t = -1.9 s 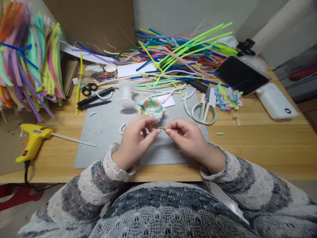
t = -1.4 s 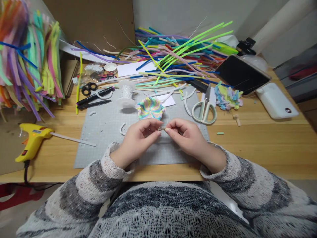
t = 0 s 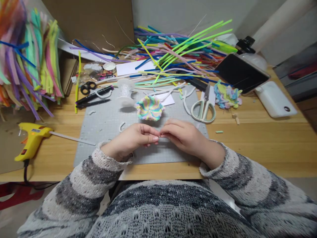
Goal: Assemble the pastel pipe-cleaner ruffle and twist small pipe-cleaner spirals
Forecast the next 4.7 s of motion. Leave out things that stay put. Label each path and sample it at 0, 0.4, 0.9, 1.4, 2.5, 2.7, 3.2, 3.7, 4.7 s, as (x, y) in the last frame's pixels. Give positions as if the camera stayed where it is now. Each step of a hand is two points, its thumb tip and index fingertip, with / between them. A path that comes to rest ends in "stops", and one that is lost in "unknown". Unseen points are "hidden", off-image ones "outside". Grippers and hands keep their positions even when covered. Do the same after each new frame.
short white and pale blue pipe-cleaner piece: (160, 136) (161, 136) (161, 138) (162, 135) (161, 130) (161, 130) (160, 130) (162, 131) (165, 125)
left hand: (160, 141)/(162, 139) (162, 140)/(160, 142) (162, 141)/(161, 143) (163, 137)/(159, 139) (162, 128)/(161, 128) (162, 128)/(160, 128) (161, 125)/(158, 127) (164, 130)/(160, 131) (159, 132)/(169, 123)
right hand: (164, 136)/(161, 136) (165, 137)/(160, 136) (165, 139)/(161, 138) (164, 135)/(162, 135) (165, 134)/(161, 134) (164, 133)/(161, 134) (161, 135)/(160, 134) (161, 134)/(162, 138) (164, 127)/(167, 131)

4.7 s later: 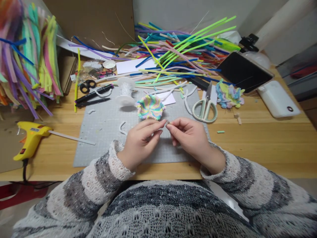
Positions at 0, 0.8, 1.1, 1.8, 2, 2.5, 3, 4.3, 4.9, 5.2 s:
short white and pale blue pipe-cleaner piece: (166, 125) (162, 130) (163, 130) (162, 128) (162, 128) (161, 129) (160, 131) (163, 134) (164, 134) (167, 133)
left hand: (160, 132)/(170, 123) (160, 129)/(160, 132) (163, 130)/(163, 124) (161, 124)/(160, 127) (163, 124)/(160, 127) (162, 123)/(159, 128) (162, 129)/(160, 131) (159, 136)/(165, 139) (166, 132)/(162, 134) (168, 131)/(164, 134)
right hand: (165, 127)/(168, 131) (161, 133)/(165, 138) (161, 132)/(166, 137) (162, 133)/(162, 129) (163, 133)/(162, 130) (163, 134)/(161, 132) (165, 137)/(159, 137) (164, 137)/(163, 142) (164, 137)/(168, 137) (168, 137)/(175, 146)

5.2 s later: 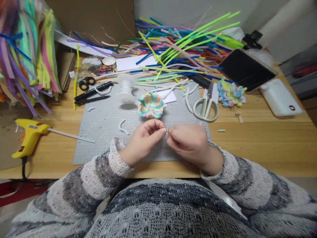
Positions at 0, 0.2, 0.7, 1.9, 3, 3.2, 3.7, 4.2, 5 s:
short white and pale blue pipe-cleaner piece: (167, 131) (164, 129) (165, 133) (161, 127) (162, 134) (162, 134) (162, 132) (162, 132) (163, 134)
left hand: (168, 129)/(164, 132) (166, 127)/(162, 130) (167, 131)/(164, 133) (162, 122)/(159, 127) (163, 131)/(161, 134) (164, 132)/(160, 134) (164, 132)/(161, 136) (163, 129)/(160, 132) (165, 136)/(161, 140)
right hand: (168, 135)/(175, 145) (165, 131)/(167, 136) (167, 135)/(171, 135) (164, 135)/(162, 132) (165, 135)/(164, 137) (164, 137)/(164, 139) (163, 138)/(162, 140) (166, 135)/(162, 138) (165, 135)/(164, 136)

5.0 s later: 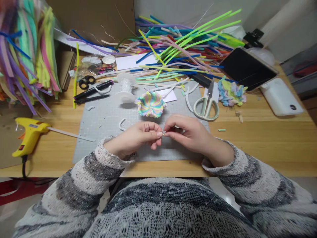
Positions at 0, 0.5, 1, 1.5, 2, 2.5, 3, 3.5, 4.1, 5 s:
short white and pale blue pipe-cleaner piece: (163, 133) (164, 132) (163, 134) (163, 124) (164, 124) (164, 123) (165, 124) (161, 126) (162, 137) (164, 130)
left hand: (165, 135)/(162, 139) (164, 133)/(160, 135) (166, 134)/(161, 127) (163, 123)/(160, 127) (167, 129)/(163, 132) (166, 127)/(163, 126) (165, 127)/(163, 131) (164, 128)/(161, 118) (164, 141)/(162, 141) (164, 134)/(161, 137)
right hand: (165, 134)/(164, 134) (164, 134)/(159, 130) (166, 135)/(160, 135) (169, 125)/(165, 127) (170, 126)/(165, 125) (170, 127)/(165, 125) (170, 128)/(166, 127) (166, 128)/(162, 128) (165, 139)/(163, 137) (167, 131)/(164, 129)

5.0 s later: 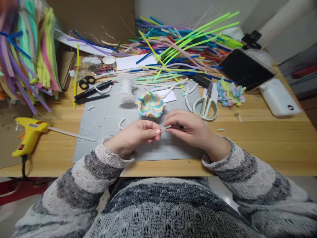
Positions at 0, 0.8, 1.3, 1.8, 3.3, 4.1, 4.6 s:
left hand: (164, 134)/(161, 136) (164, 131)/(162, 133) (162, 128)/(159, 131) (163, 133)/(160, 137) (164, 132)/(164, 133) (164, 131)/(163, 134) (163, 125)/(162, 128)

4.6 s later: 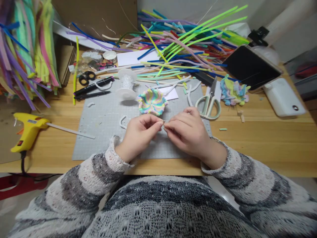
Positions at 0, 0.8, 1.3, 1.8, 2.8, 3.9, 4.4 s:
left hand: (165, 123)/(163, 127) (163, 128)/(164, 131) (165, 122)/(164, 125) (161, 125)/(163, 125) (164, 124)/(162, 127) (167, 124)/(165, 123) (167, 127)/(162, 118)
right hand: (167, 128)/(166, 130) (169, 126)/(168, 128) (165, 129)/(166, 129) (164, 131)/(164, 130) (167, 129)/(167, 123) (165, 128)/(169, 125) (166, 125)/(166, 127)

